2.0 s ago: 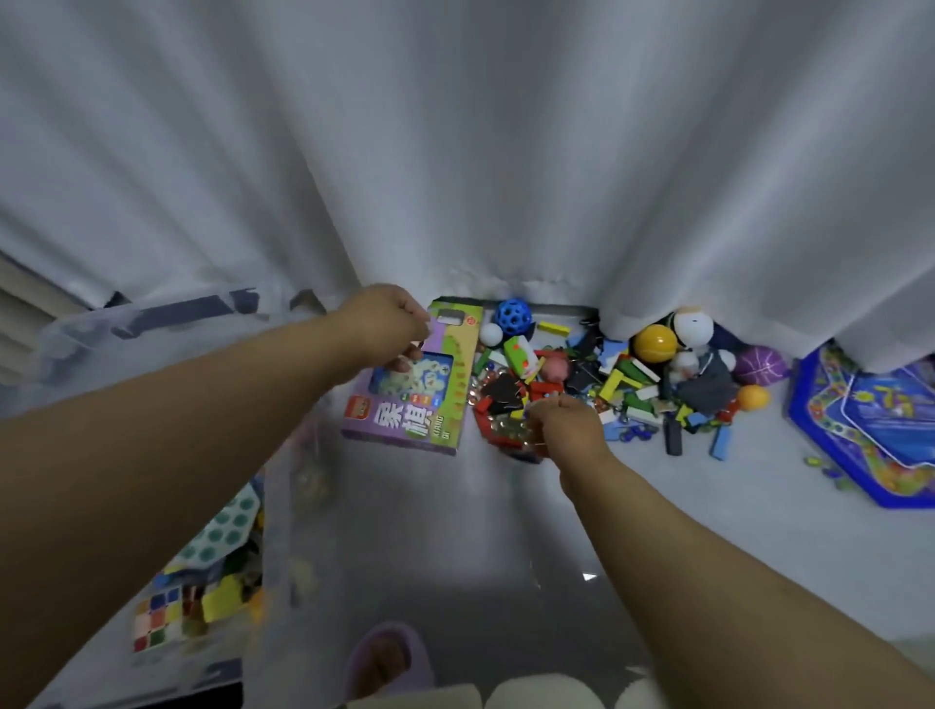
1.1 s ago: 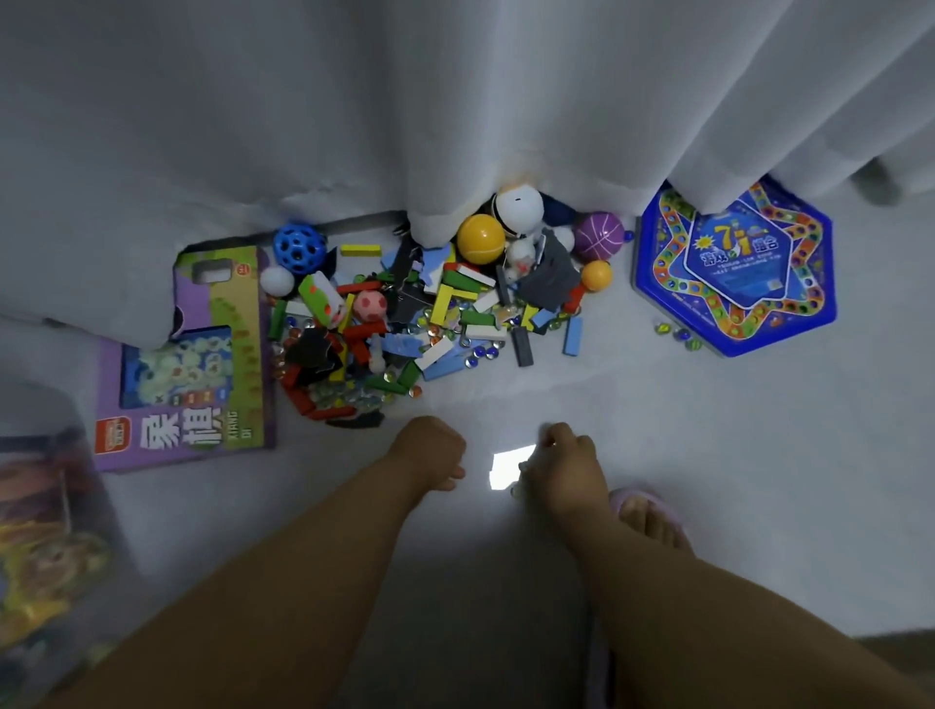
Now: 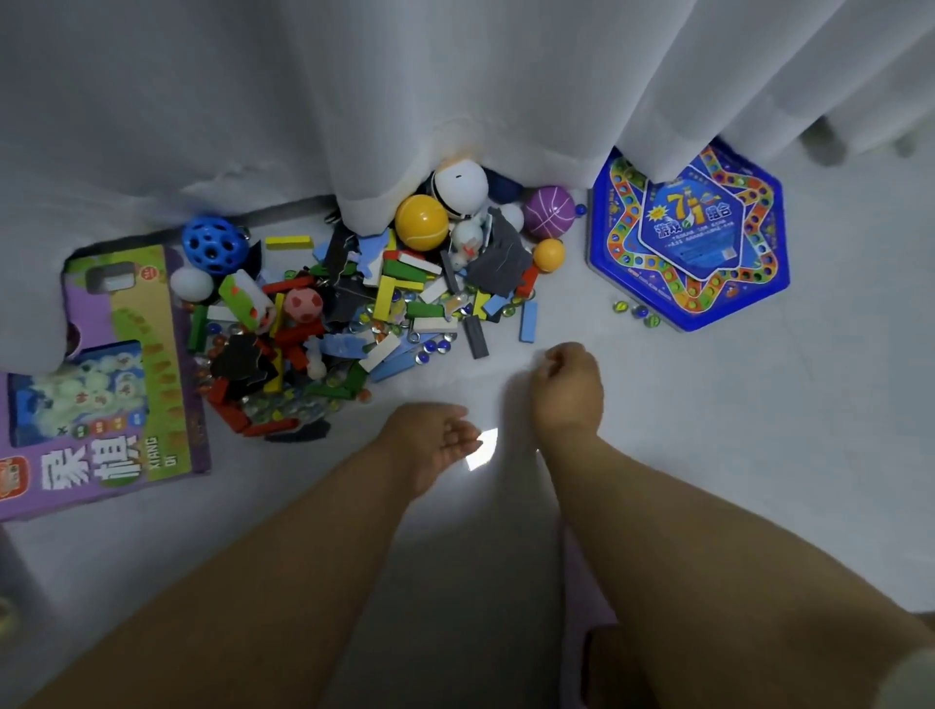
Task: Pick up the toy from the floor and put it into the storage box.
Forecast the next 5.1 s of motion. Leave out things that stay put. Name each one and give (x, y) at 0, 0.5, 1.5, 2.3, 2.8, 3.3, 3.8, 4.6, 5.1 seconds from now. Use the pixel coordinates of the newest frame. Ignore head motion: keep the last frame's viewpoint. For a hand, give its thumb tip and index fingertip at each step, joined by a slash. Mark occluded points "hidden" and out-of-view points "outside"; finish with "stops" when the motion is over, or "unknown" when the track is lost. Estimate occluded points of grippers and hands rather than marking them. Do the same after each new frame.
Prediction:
handful of glass marbles: (637, 313) (617, 309) (367, 434) (338, 446) (339, 448) (323, 473) (308, 475) (262, 494) (261, 496)
left hand: (462, 417)/(473, 420) (469, 349)/(487, 357) (372, 398)/(387, 404) (361, 403)/(380, 394) (358, 410)/(366, 411) (322, 425)/(332, 443) (309, 432)/(316, 451) (267, 444)/(271, 472) (265, 446)/(277, 467)
right hand: (546, 361)/(547, 350) (597, 314)/(614, 288) (435, 352)/(425, 329) (333, 429)/(327, 422) (406, 378)/(406, 372) (366, 397)/(361, 389) (341, 447)/(336, 419) (310, 413)/(297, 389) (311, 423)/(285, 394)

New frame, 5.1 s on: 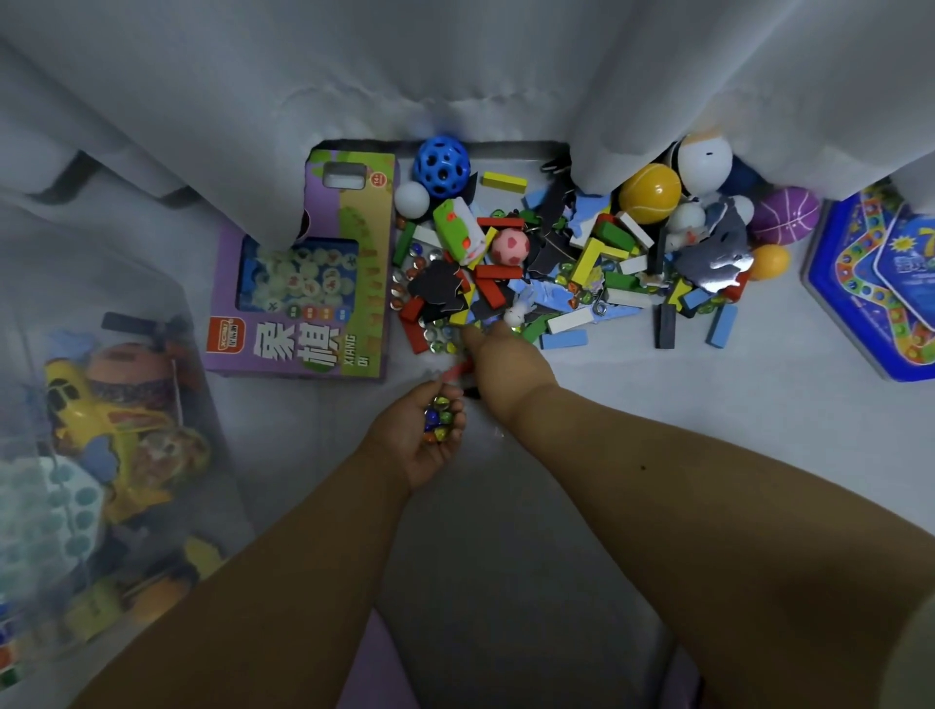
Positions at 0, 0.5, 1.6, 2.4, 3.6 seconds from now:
handful of glass marbles: (438, 418) (446, 407) (419, 407) (392, 421) (408, 404)
red rectangular block: (457, 371) hidden (461, 358) (372, 403) (391, 388)
left hand: (444, 373)/(458, 396) (447, 365)/(466, 376) (413, 366)/(433, 375) (369, 379)/(396, 396) (385, 368)/(417, 378)
right hand: (490, 364)/(465, 329) (485, 368)/(476, 354) (452, 373)/(468, 371) (428, 359)/(428, 318) (475, 346)/(454, 325)

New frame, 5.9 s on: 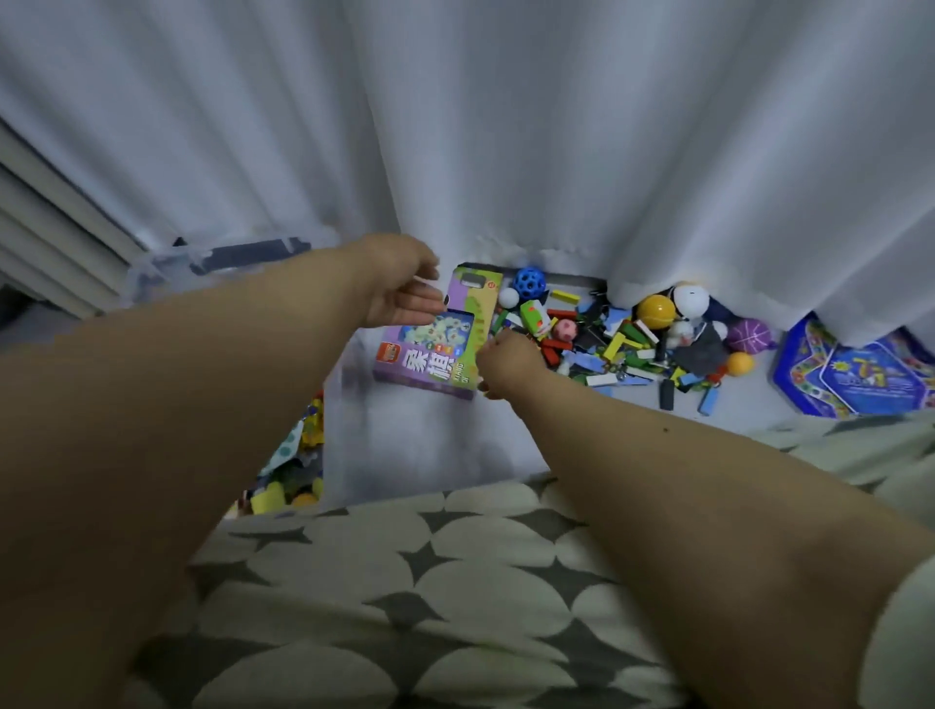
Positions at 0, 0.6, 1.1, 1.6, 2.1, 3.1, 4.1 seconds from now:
bunch of green, white and blue toy pieces: hidden (571, 383) (556, 383) (541, 384) (540, 379) (521, 390) (522, 401)
left hand: (433, 262)/(439, 281) (513, 392)/(499, 376) (529, 388)/(516, 368) (528, 387)/(528, 376) (531, 379)/(533, 368) (518, 369)/(541, 374) (525, 376)/(535, 381)
right hand: (483, 358)/(481, 363) (578, 404)/(583, 387) (553, 391)/(562, 379) (543, 392)/(547, 371) (543, 389)/(539, 378) (521, 396)/(519, 379) (552, 359)/(553, 357)

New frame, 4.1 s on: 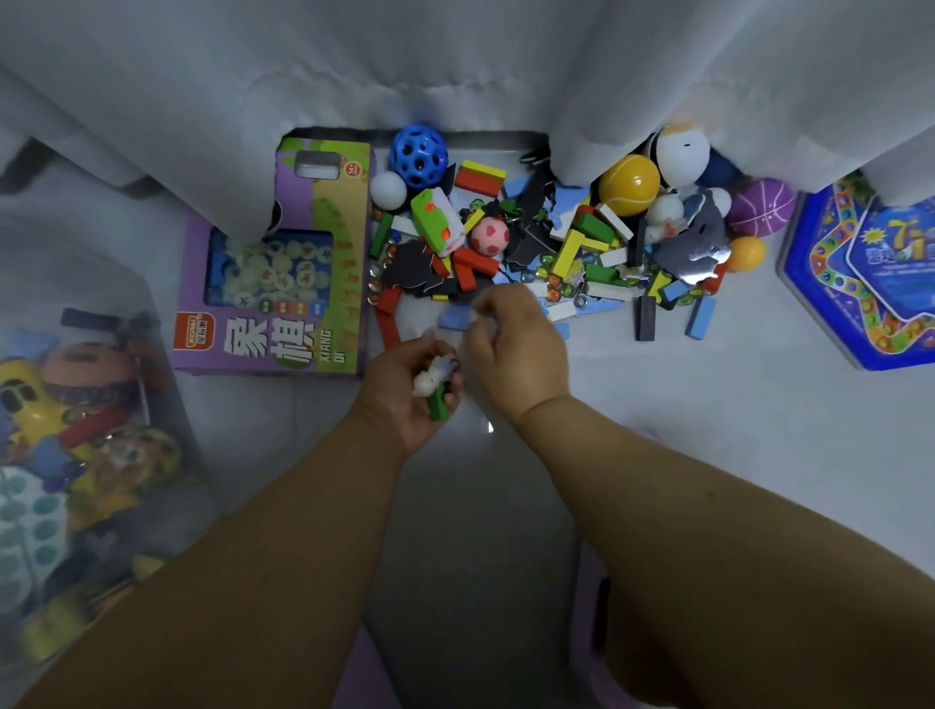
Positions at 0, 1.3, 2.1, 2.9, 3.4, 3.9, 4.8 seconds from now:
bunch of green, white and blue toy pieces: (435, 386) (440, 390) (446, 392) (75, 351) hidden hidden hidden
bunch of white and blue toy pieces: hidden hidden (565, 367) (565, 367) (565, 367) (565, 367) (532, 356)
left hand: (436, 335)/(452, 349) (452, 341)/(448, 351) (457, 344)/(456, 351) (116, 266)/(134, 285) outside outside (494, 362)/(504, 367)
right hand: (474, 315)/(475, 302) (561, 286)/(545, 247) (557, 296)/(545, 286) (140, 306)/(109, 259) outside (316, 324)/(272, 328) (519, 373)/(553, 325)

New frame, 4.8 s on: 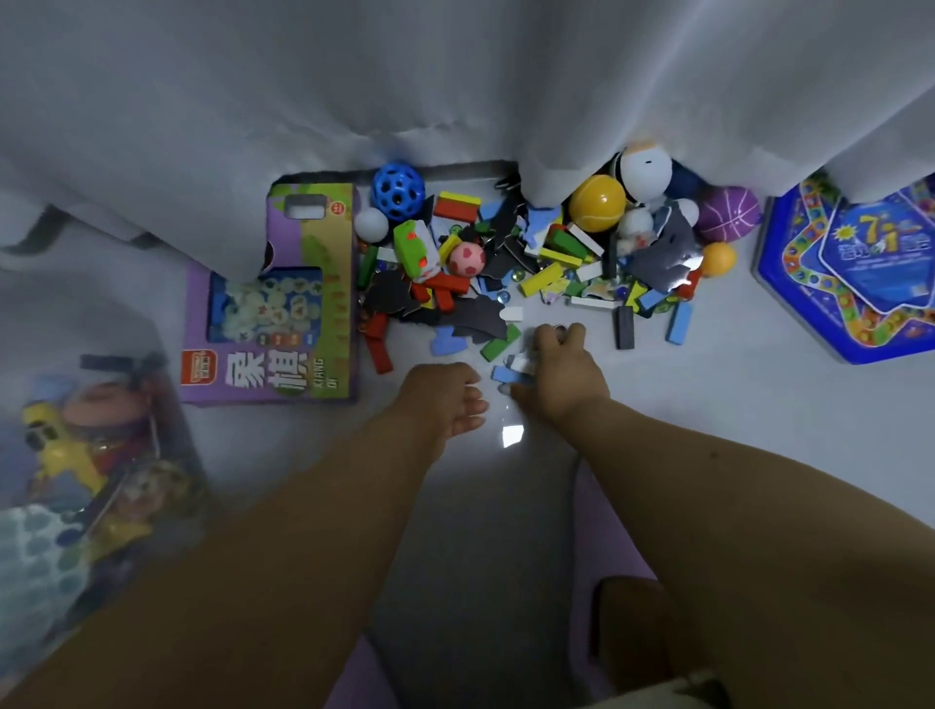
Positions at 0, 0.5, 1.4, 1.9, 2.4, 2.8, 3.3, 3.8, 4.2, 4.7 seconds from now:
bunch of white and blue toy pieces: (516, 370) (504, 353) (419, 408) (425, 402) (428, 435) (436, 435) (421, 440) (406, 440) (405, 430) (396, 437)
flat black cutout piece: hidden (475, 315) (475, 315) (521, 298) (407, 402) (407, 386) (393, 398) (374, 397) (364, 389) (355, 392)
green rectangular block: (500, 344) (500, 344) (500, 344) (500, 344) (532, 359) (428, 401) (414, 414) (398, 416) (402, 403) (391, 410)
white rectangular block: (511, 313) (511, 313) (511, 313) (511, 313) (511, 313) (511, 313) (511, 313) (472, 329) (347, 359) (335, 378)
left hand: (476, 379)/(485, 383) (453, 354)/(477, 374) (399, 350)/(435, 381) (418, 353)/(444, 369) (432, 388)/(430, 380) (436, 353)/(455, 361) (434, 375)/(429, 381) (417, 381)/(405, 367) (408, 361)/(413, 356) (402, 372)/(392, 365)
right hand: (504, 388)/(536, 339) (485, 365)/(510, 359) (506, 330)/(500, 297) (542, 325)/(538, 315) (524, 365)/(549, 353) (438, 382)/(434, 384) (516, 376)/(524, 379) (511, 336)/(512, 313) (410, 372)/(417, 387) (429, 331)/(404, 270)

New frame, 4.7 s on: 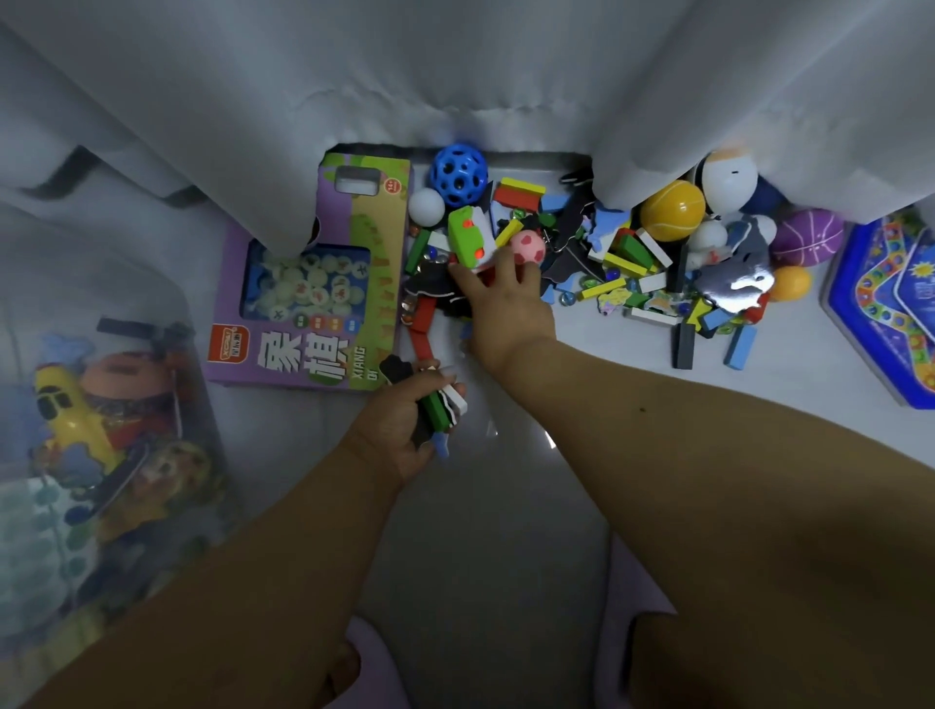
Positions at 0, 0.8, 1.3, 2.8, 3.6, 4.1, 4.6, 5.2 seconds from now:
red rectangular block: hidden hidden (539, 373) (539, 373) (539, 373) (525, 358) (536, 350) (529, 342)
bunch of flat black cutout pieces: (434, 282) (434, 282) (434, 282) (434, 282) (434, 282) (451, 304) (469, 326) (538, 370)
left hand: (450, 371)/(442, 364) (455, 370)/(445, 361) (458, 370)/(452, 364) outside (454, 365)/(421, 319) (475, 337)/(462, 286) (461, 349)/(456, 310) (532, 390)/(537, 325)
right hand: (478, 329)/(457, 260) (482, 342)/(466, 299) (514, 312)/(507, 311) outside (561, 378)/(575, 363) (515, 363)/(535, 347) (533, 349)/(519, 343) (555, 321)/(511, 343)

